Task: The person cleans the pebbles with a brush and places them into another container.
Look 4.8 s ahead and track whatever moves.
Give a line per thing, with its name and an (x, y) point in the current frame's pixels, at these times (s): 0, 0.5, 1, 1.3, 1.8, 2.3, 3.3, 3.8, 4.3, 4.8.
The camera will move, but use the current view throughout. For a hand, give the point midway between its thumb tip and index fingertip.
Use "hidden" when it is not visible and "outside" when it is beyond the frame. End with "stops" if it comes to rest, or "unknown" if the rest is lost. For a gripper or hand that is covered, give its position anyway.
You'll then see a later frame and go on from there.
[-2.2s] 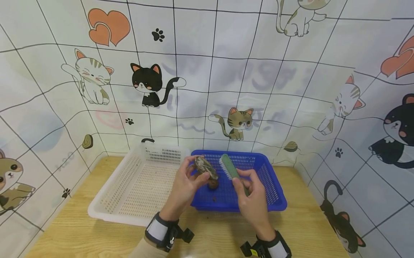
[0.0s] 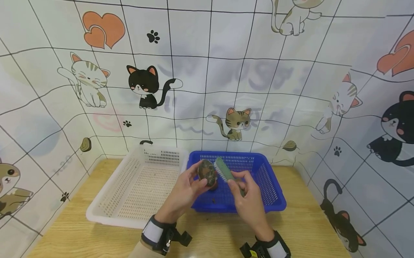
green scrub brush with white bristles: (228, 174) (227, 175) (227, 175) (221, 178) (224, 176) (222, 173) (218, 173) (220, 171) (219, 167) (215, 171)
right hand: (232, 178) (232, 178) (233, 178) (226, 180) (227, 177) (226, 175) (222, 173) (223, 171) (222, 169) (219, 172)

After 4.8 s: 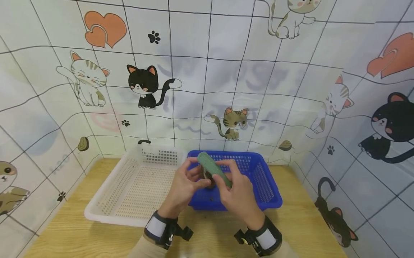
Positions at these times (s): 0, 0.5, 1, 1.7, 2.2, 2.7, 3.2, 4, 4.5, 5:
green scrub brush with white bristles: (214, 168) (221, 170) (214, 177) (219, 169) (215, 162) (216, 179) (215, 168) (220, 179) (215, 179) (217, 168)
gray-green pebble with pale veins: (207, 173) (205, 166) (202, 163) (204, 165) (206, 169) (201, 162) (205, 170) (203, 165) (203, 162) (207, 172)
right hand: (218, 170) (226, 171) (219, 179) (222, 172) (219, 166) (219, 182) (219, 171) (223, 181) (219, 181) (221, 172)

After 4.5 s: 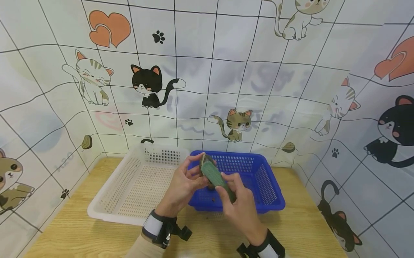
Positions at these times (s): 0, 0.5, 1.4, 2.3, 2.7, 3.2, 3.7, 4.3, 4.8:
green scrub brush with white bristles: (217, 180) (220, 169) (224, 173) (231, 179) (241, 174) (242, 173) (244, 171) (250, 169) (248, 169)
gray-green pebble with pale veins: (206, 163) (209, 173) (208, 168) (207, 166) (205, 166) (205, 167) (204, 168) (187, 168) (172, 168)
left hand: (209, 166) (211, 170) (210, 167) (208, 163) (207, 163) (206, 165) (209, 169) (194, 169) (179, 171)
right hand: (222, 183) (224, 173) (228, 177) (235, 183) (246, 179) (247, 177) (248, 176) (254, 174) (253, 173)

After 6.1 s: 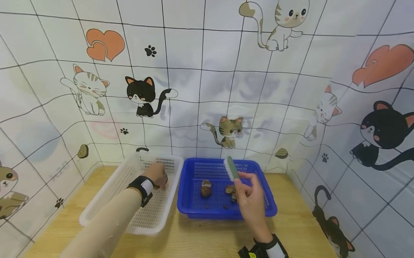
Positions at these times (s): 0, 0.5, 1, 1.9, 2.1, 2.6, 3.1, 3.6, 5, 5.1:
green scrub brush with white bristles: (234, 174) (234, 174) (238, 173) (245, 171) (245, 170) (244, 171) (244, 171) (239, 171) (219, 188) (218, 187)
gray-green pebble with pale veins: (164, 178) (159, 188) stops
reddish-brown pebble: (206, 191) (206, 191) (206, 191) hidden hidden hidden (212, 179) (216, 170) (205, 181) (205, 179)
left hand: (166, 184) (164, 180) (202, 176) (211, 193) (212, 191) (210, 193) (218, 184) (222, 170) (206, 177) (206, 176)
right hand: (239, 177) (238, 177) (243, 176) (250, 174) (250, 174) (249, 175) (249, 174) (244, 175) (223, 192) (223, 191)

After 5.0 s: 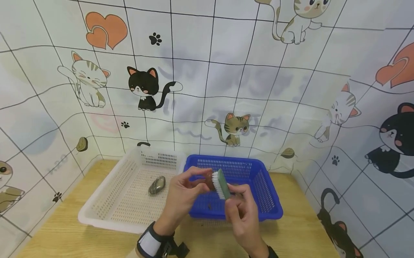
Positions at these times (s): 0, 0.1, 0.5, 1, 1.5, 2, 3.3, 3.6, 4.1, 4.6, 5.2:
green scrub brush with white bristles: (225, 190) (225, 189) (223, 185) (221, 184) (236, 176) (228, 183) (224, 184) (224, 185) (221, 185) stops
reddish-brown pebble: (211, 182) (211, 180) (210, 177) (209, 180) (210, 175) (213, 178) (209, 176) (207, 176) (205, 173) (202, 172) (205, 177)
left hand: (212, 178) (212, 177) (211, 174) (211, 175) (210, 172) (214, 175) (211, 173) (209, 173) (207, 171) (206, 171) (209, 174)
right hand: (230, 195) (230, 194) (227, 189) (225, 187) (240, 181) (230, 184) (227, 186) (226, 187) (224, 187) stops

